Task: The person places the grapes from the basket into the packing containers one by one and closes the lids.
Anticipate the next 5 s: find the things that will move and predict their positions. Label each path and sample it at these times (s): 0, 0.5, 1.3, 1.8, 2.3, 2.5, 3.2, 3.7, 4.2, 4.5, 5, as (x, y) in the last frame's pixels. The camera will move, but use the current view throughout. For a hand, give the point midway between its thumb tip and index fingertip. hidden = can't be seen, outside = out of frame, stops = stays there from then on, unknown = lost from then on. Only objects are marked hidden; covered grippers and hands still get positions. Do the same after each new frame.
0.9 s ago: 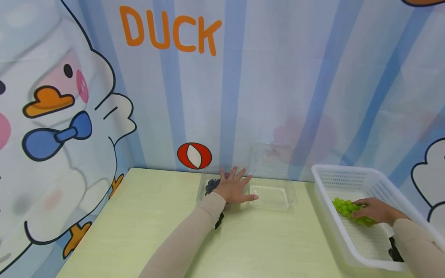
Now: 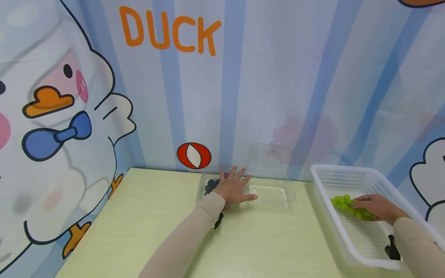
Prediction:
bunch of green grapes: (353, 208) (356, 202) (353, 187) (345, 178) (333, 175) (328, 174) (316, 175) (306, 175) (297, 177) (294, 177) (287, 181)
right hand: (341, 197) (345, 195) (341, 180) (336, 172) (325, 169) (321, 169) (308, 168) (300, 168) (292, 169) (289, 170) (282, 173)

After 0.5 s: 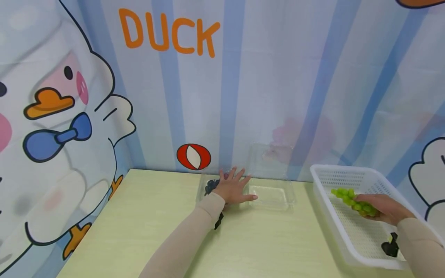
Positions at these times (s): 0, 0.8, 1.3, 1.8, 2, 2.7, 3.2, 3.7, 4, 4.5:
bunch of green grapes: (355, 202) (352, 186) (344, 178) (333, 175) (327, 174) (315, 175) (305, 175) (296, 177) (293, 177) (286, 181)
right hand: (345, 195) (340, 180) (335, 172) (324, 169) (320, 169) (308, 169) (299, 168) (291, 169) (288, 170) (282, 173)

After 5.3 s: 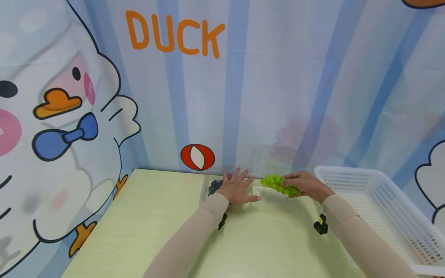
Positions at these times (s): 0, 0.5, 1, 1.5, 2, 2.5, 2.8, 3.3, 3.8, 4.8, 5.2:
bunch of green grapes: (281, 185) (277, 187) (272, 188) (269, 191) (267, 191) (267, 192) (267, 192) (267, 192) (267, 191) (271, 194) (271, 194)
right hand: (276, 177) (272, 178) (267, 181) (266, 185) (266, 188) (266, 189) (266, 190) (266, 191) (266, 191) (282, 186) (293, 193)

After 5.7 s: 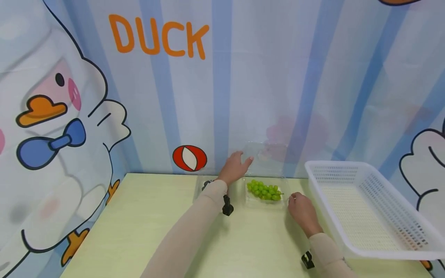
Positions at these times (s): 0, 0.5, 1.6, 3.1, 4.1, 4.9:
clear plastic clamshell container with sticker: (266, 178) (266, 178) (266, 178) (266, 180) (266, 184) (265, 187)
left hand: (246, 154) (245, 148) (244, 149) (245, 159) (246, 166) (246, 172)

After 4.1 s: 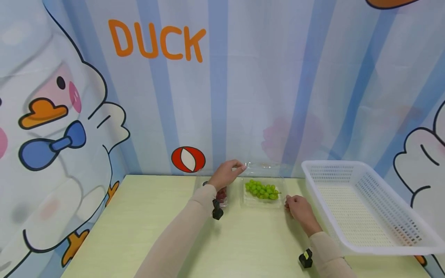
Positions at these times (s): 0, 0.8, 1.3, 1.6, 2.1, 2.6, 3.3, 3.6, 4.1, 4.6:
left hand: (244, 166) (243, 172) (243, 175) (243, 178) (243, 181) (242, 184) (242, 185) stops

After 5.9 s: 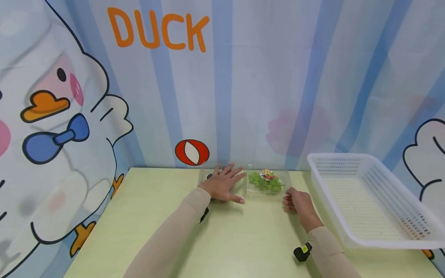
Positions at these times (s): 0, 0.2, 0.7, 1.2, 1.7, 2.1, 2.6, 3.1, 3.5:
right hand: (281, 189) (279, 189) (271, 189) (260, 187) (251, 186) (246, 185) stops

